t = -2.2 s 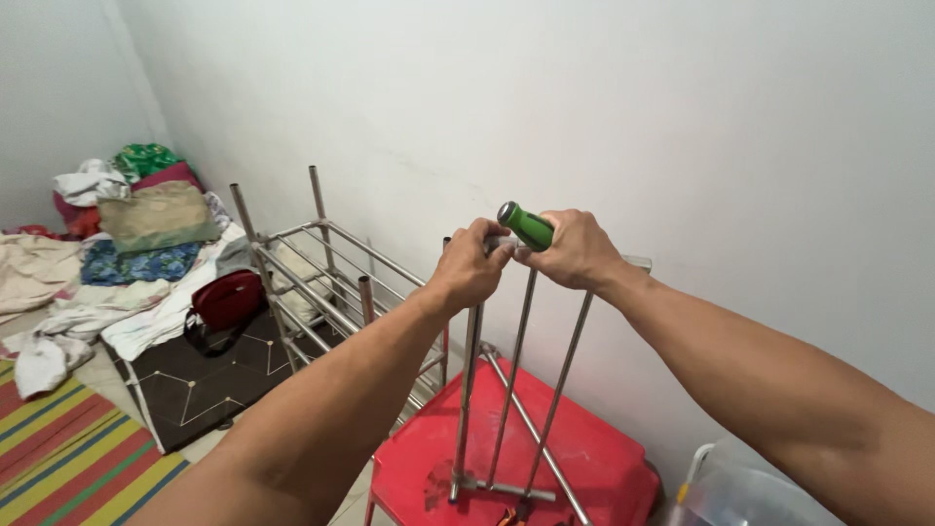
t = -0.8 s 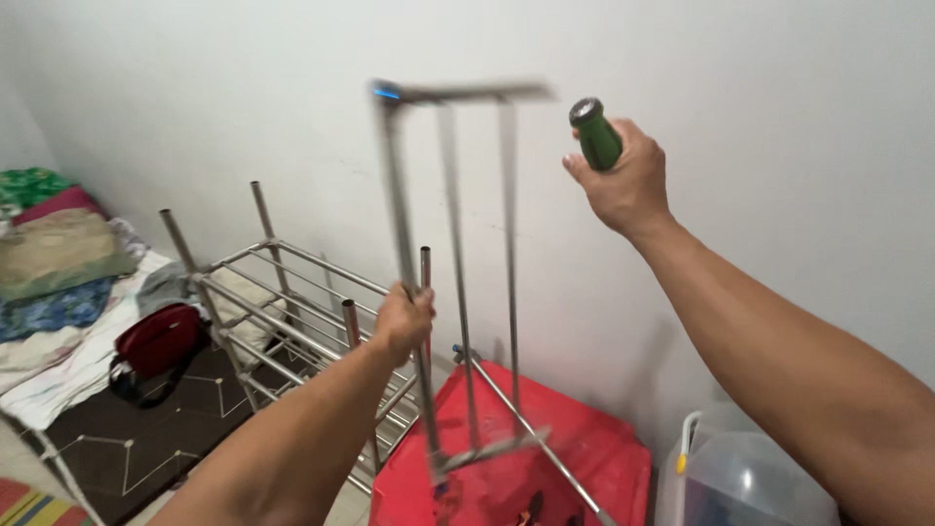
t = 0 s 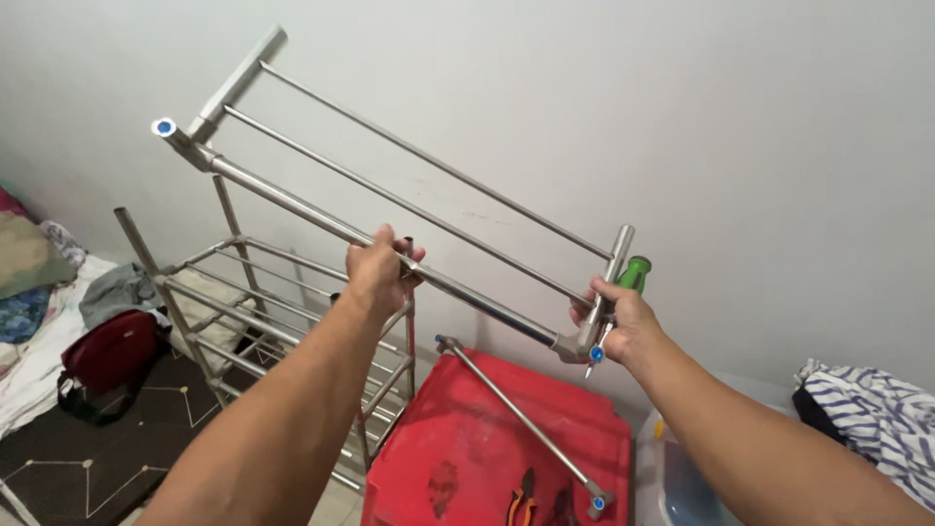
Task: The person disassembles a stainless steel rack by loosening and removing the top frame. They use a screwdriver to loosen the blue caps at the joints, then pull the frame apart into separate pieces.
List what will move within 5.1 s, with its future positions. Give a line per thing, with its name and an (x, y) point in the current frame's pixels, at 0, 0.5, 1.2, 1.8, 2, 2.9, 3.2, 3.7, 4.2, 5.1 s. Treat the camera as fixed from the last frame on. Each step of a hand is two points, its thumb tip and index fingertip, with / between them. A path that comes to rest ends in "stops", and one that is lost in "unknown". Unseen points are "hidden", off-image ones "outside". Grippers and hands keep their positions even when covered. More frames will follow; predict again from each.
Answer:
green-handled screwdriver: (621, 304) (611, 277) (621, 267) (620, 267) (630, 263) (669, 300) (662, 327) (594, 242) (564, 226) (557, 222)
stainless steel rack top frame: (409, 219) (411, 135) (433, 134) (436, 136) (434, 141) (443, 229) (454, 255) (487, 318) (523, 369) (520, 382)
left hand: (388, 229)/(394, 237) (569, 287)/(561, 276) (569, 305)/(576, 279) (577, 313)/(585, 273) (569, 301)/(570, 276) (234, 148)/(281, 170) (160, 164)/(245, 159) (397, 188)/(417, 208) (513, 252)/(513, 245) (514, 253)/(496, 244)
right hand: (596, 281)/(595, 284) (594, 238)/(587, 253) (604, 231)/(603, 244) (606, 235)/(608, 248) (615, 229)/(614, 239) (648, 272)/(641, 276) (638, 308)/(637, 313) (563, 215)/(553, 233) (538, 199)/(530, 205) (531, 199)/(523, 212)

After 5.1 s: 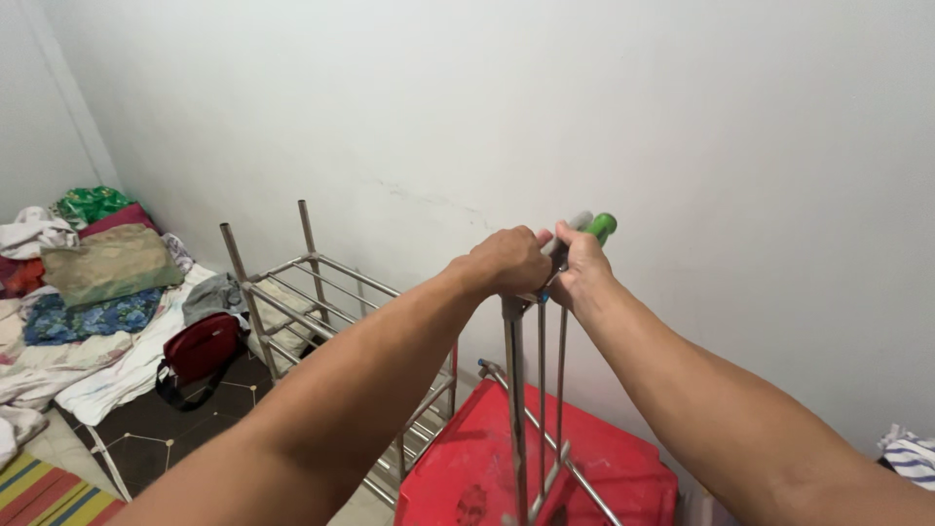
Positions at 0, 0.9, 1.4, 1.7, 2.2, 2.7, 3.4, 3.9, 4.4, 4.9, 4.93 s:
green-handled screwdriver: (587, 245) (577, 241) (578, 247) (610, 237) (587, 240) (638, 291) (745, 389) (732, 348) (691, 314) (628, 299) (627, 299)
stainless steel rack top frame: (539, 394) (547, 374) (540, 390) (548, 385) (526, 382) (523, 317) (528, 297) (514, 290) (471, 256) (413, 175) (415, 175)
left hand: (538, 269)/(525, 261) (546, 295)/(534, 275) (553, 292)/(534, 286) (536, 302)/(537, 274) (554, 284)/(530, 286) (455, 223)/(459, 244) (341, 208)/(365, 227) (268, 253)/(315, 239) (331, 217)/(358, 230) (584, 306)/(562, 299) (583, 306)/(560, 299)
right hand: (562, 222)/(555, 235) (549, 225)/(549, 235) (549, 235)/(550, 242) (584, 218)/(583, 223) (562, 221)/(559, 230) (608, 274)/(605, 283) (709, 367)/(709, 375) (701, 322)/(699, 329) (658, 291)/(643, 302) (604, 262)/(587, 270) (604, 263)/(587, 270)

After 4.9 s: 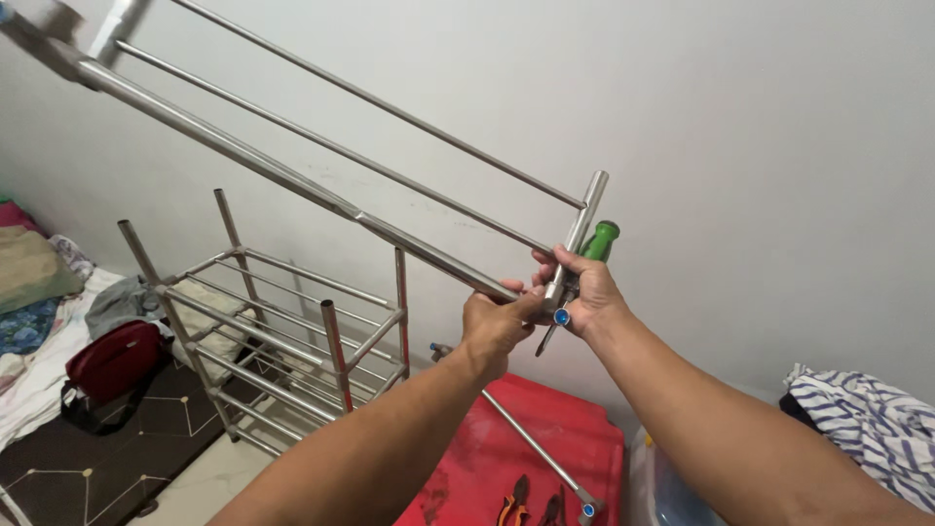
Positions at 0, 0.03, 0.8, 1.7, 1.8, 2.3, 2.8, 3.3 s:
green-handled screwdriver: (581, 281) (581, 280) (572, 274) (564, 271) (564, 270) (568, 265) (564, 270) (563, 277)
stainless steel rack top frame: (351, 164) (353, 163) (360, 168) (371, 171) (371, 171) (352, 155) (363, 131) (377, 132)
left hand: (541, 292)/(518, 286) (539, 292)/(516, 285) (514, 278)/(507, 278) (490, 267)/(476, 263) (494, 268)/(475, 261) (503, 274)/(478, 262) (492, 272)/(471, 265) (485, 273)/(470, 269)
right hand: (557, 245)/(540, 254) (557, 246)/(540, 254) (547, 244)/(530, 251) (536, 247)/(541, 244) stops

